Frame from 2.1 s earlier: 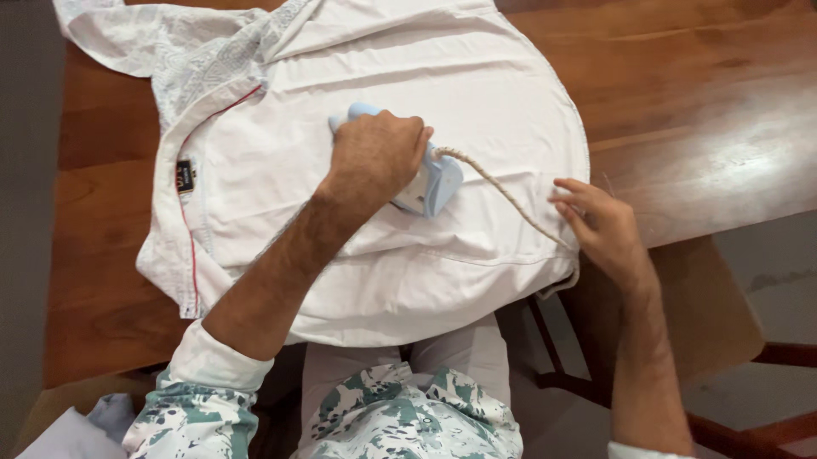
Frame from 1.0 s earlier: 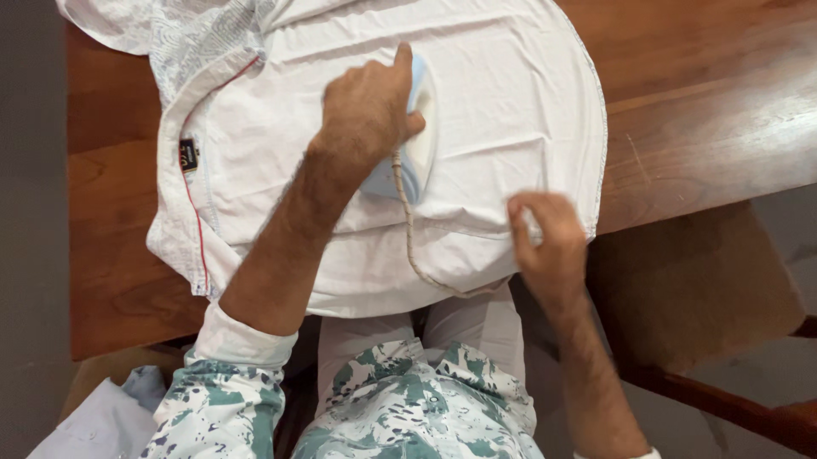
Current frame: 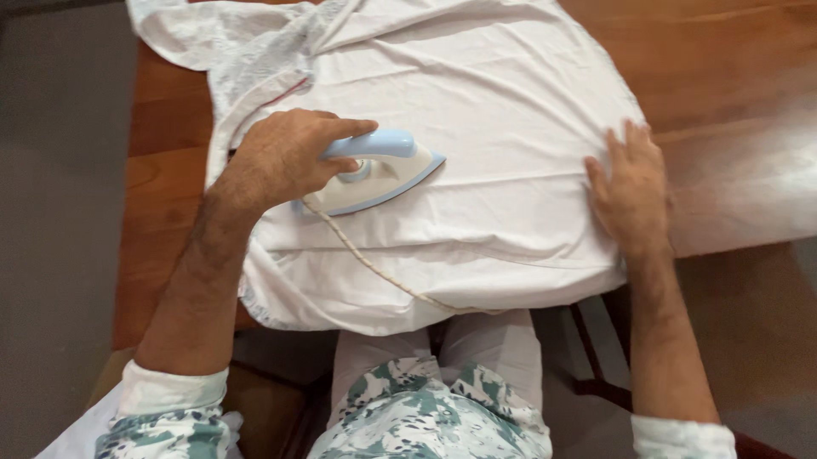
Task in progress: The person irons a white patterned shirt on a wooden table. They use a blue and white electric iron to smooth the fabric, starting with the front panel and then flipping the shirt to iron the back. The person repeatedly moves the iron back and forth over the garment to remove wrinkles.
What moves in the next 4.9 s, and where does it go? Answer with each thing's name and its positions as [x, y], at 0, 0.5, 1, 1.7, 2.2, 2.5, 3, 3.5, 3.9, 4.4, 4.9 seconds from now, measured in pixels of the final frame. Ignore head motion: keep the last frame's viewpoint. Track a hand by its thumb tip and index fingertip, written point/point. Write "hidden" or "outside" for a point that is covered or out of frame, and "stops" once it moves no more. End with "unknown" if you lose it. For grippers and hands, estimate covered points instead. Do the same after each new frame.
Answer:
blue and white electric iron: [368, 172] [447, 161] [401, 127] [330, 93] [326, 96] [326, 78] [373, 86] [455, 132] [466, 182] [494, 181] [545, 177]
white patterned shirt: [419, 159] [406, 144] stops
left hand: [358, 172]/[372, 126] [438, 156]/[456, 119] [397, 120]/[409, 78] [325, 84]/[335, 42] [320, 84]/[327, 44] [320, 68]/[321, 28] [371, 75]/[378, 34] [452, 123]/[475, 90] [453, 177]/[482, 150] [487, 176]/[515, 145] [545, 174]/[575, 142]
right hand: [587, 159]/[610, 128] [594, 152]/[608, 120] [589, 154]/[612, 117] [554, 119]/[562, 80] [539, 77]/[547, 47] [549, 78]/[564, 48] [551, 81]/[568, 50] [589, 109]/[597, 83] [603, 129]/[619, 97] [636, 145]/[669, 120] [642, 139]/[672, 117]

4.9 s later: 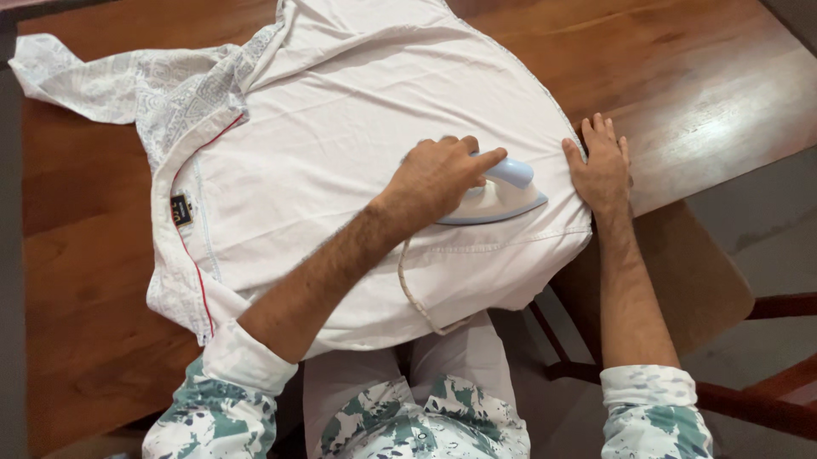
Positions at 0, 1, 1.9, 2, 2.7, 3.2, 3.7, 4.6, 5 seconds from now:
blue and white electric iron: [483, 190] [342, 157] [313, 137] [306, 132] [389, 142] [436, 195] [383, 178] [375, 141] [445, 158]
left hand: [482, 187]/[502, 154] [325, 153]/[336, 117] [298, 129]/[304, 94] [288, 122]/[295, 88] [369, 130]/[387, 100] [455, 209]/[449, 159] [386, 175]/[381, 137] [366, 127]/[373, 98] [436, 142]/[452, 113]
right hand: [565, 143]/[587, 120] [564, 137]/[584, 116] [509, 120]/[516, 94] [509, 121]/[516, 94] [517, 120]/[518, 96] [518, 117]/[522, 92] [523, 122]/[526, 97] stops

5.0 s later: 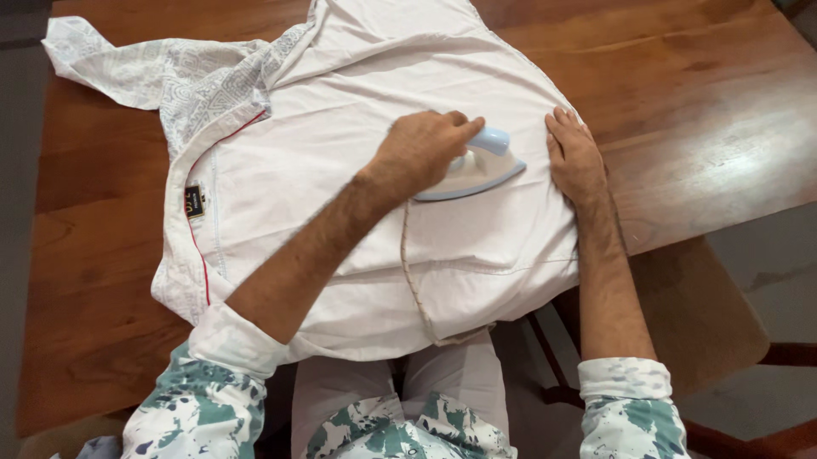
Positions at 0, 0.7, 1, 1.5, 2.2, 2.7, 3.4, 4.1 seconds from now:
blue and white electric iron: [463, 166] [493, 179] [536, 195] [529, 189] [446, 202] [425, 216] [388, 225] [388, 225]
white patterned shirt: [364, 176] [364, 176] [364, 176] [364, 176] [364, 176] [364, 176] [384, 195] [375, 203]
left hand: [460, 151]/[479, 123] [493, 172]/[518, 146] [537, 190]/[566, 161] [530, 183]/[562, 164] [447, 195]/[480, 176] [435, 202]/[460, 168] [356, 293]/[299, 218] [299, 277]/[259, 214]
right hand: [549, 135]/[548, 117] [601, 160]/[605, 139] [601, 162]/[610, 143] [603, 164]/[615, 147] [591, 168]/[608, 151] [562, 196]/[560, 192] [482, 265]/[525, 197] [515, 197]/[534, 160]

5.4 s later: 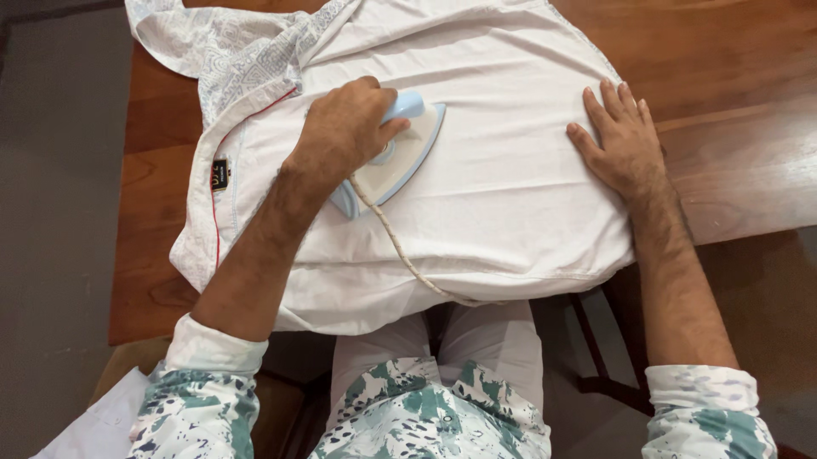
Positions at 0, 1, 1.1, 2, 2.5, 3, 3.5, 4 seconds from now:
blue and white electric iron: [389, 150] [517, 90] [498, 83] [381, 80] [460, 70] [528, 120] [568, 164] [524, 99]
left hand: [405, 126]/[385, 110] [548, 68]/[540, 47] [528, 59]/[525, 42] [395, 81]/[394, 39] [460, 65]/[493, 22] [530, 120]/[569, 94] [584, 166]/[617, 148] [530, 100]/[561, 61]
right hand: [570, 128]/[587, 91] [616, 119]/[627, 89] [614, 120]/[625, 91] [607, 119]/[623, 89] [615, 115]/[624, 86] [616, 111]/[619, 79] [622, 108]/[641, 77] [626, 109]/[640, 79]

